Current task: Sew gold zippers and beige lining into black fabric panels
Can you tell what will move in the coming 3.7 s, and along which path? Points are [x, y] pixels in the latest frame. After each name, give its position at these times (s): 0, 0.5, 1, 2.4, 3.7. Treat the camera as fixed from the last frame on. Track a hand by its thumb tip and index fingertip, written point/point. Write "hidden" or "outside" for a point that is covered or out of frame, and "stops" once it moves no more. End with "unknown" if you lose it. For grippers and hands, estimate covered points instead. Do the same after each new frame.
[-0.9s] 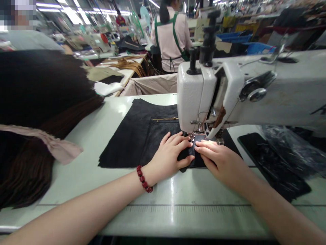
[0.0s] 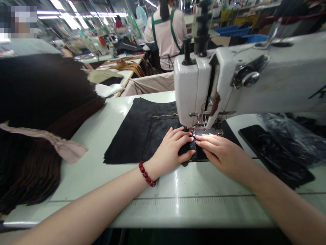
black fabric panel with gold zipper and beige lining: [159, 131] [160, 131] [161, 133] [155, 128] [159, 114]
left hand: [194, 153]/[194, 142] [190, 150]/[195, 144] [187, 149]/[196, 144] [184, 149]/[194, 148] [184, 130]/[189, 127]
right hand: [205, 150]/[195, 144] [205, 149]/[195, 143] [205, 149]/[193, 142] [206, 149]/[196, 141] [203, 132]/[202, 132]

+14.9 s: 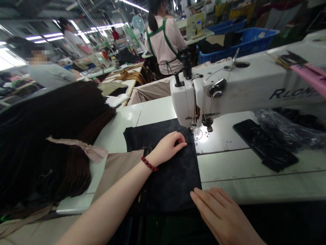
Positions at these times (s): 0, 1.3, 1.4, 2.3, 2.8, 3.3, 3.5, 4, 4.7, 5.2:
black fabric panel with gold zipper and beige lining: [166, 177] [167, 176] [167, 176] [166, 180] [168, 181] [171, 172] [172, 169] stops
left hand: [187, 144]/[184, 144] [188, 143]/[185, 143] [188, 143]/[186, 142] [188, 160]/[194, 152] [188, 160]/[194, 151] [188, 151]/[194, 144] [188, 149]/[193, 142] stops
right hand: [208, 212]/[192, 196] [209, 210]/[194, 195] [209, 209]/[194, 194] [208, 214]/[193, 195] [204, 188]/[197, 176] [201, 147]/[195, 141] [201, 145]/[195, 139] [202, 145]/[195, 138] [201, 145]/[195, 139] [203, 142]/[200, 139]

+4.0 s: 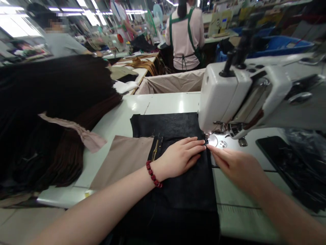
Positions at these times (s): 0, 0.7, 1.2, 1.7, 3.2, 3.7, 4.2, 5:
black fabric panel with gold zipper and beige lining: [177, 177] [177, 173] [178, 175] [177, 170] [176, 186] [171, 149] [172, 183] [175, 161]
left hand: [201, 157]/[208, 149] [200, 156]/[209, 148] [200, 157]/[210, 150] [200, 152]/[208, 146] [198, 170]/[210, 163] [197, 172]/[206, 164] [198, 172]/[213, 165] [198, 156]/[210, 150]
right hand: [217, 155]/[209, 146] [216, 155]/[208, 146] [220, 153]/[215, 148] [224, 158]/[221, 161] [225, 232]/[213, 205] unknown

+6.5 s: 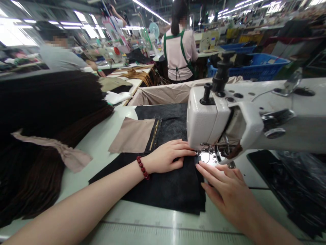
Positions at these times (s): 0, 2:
black fabric panel with gold zipper and beige lining: [163, 150] [169, 206]
left hand: [184, 160]/[196, 156] outside
right hand: [205, 183]/[197, 167] outside

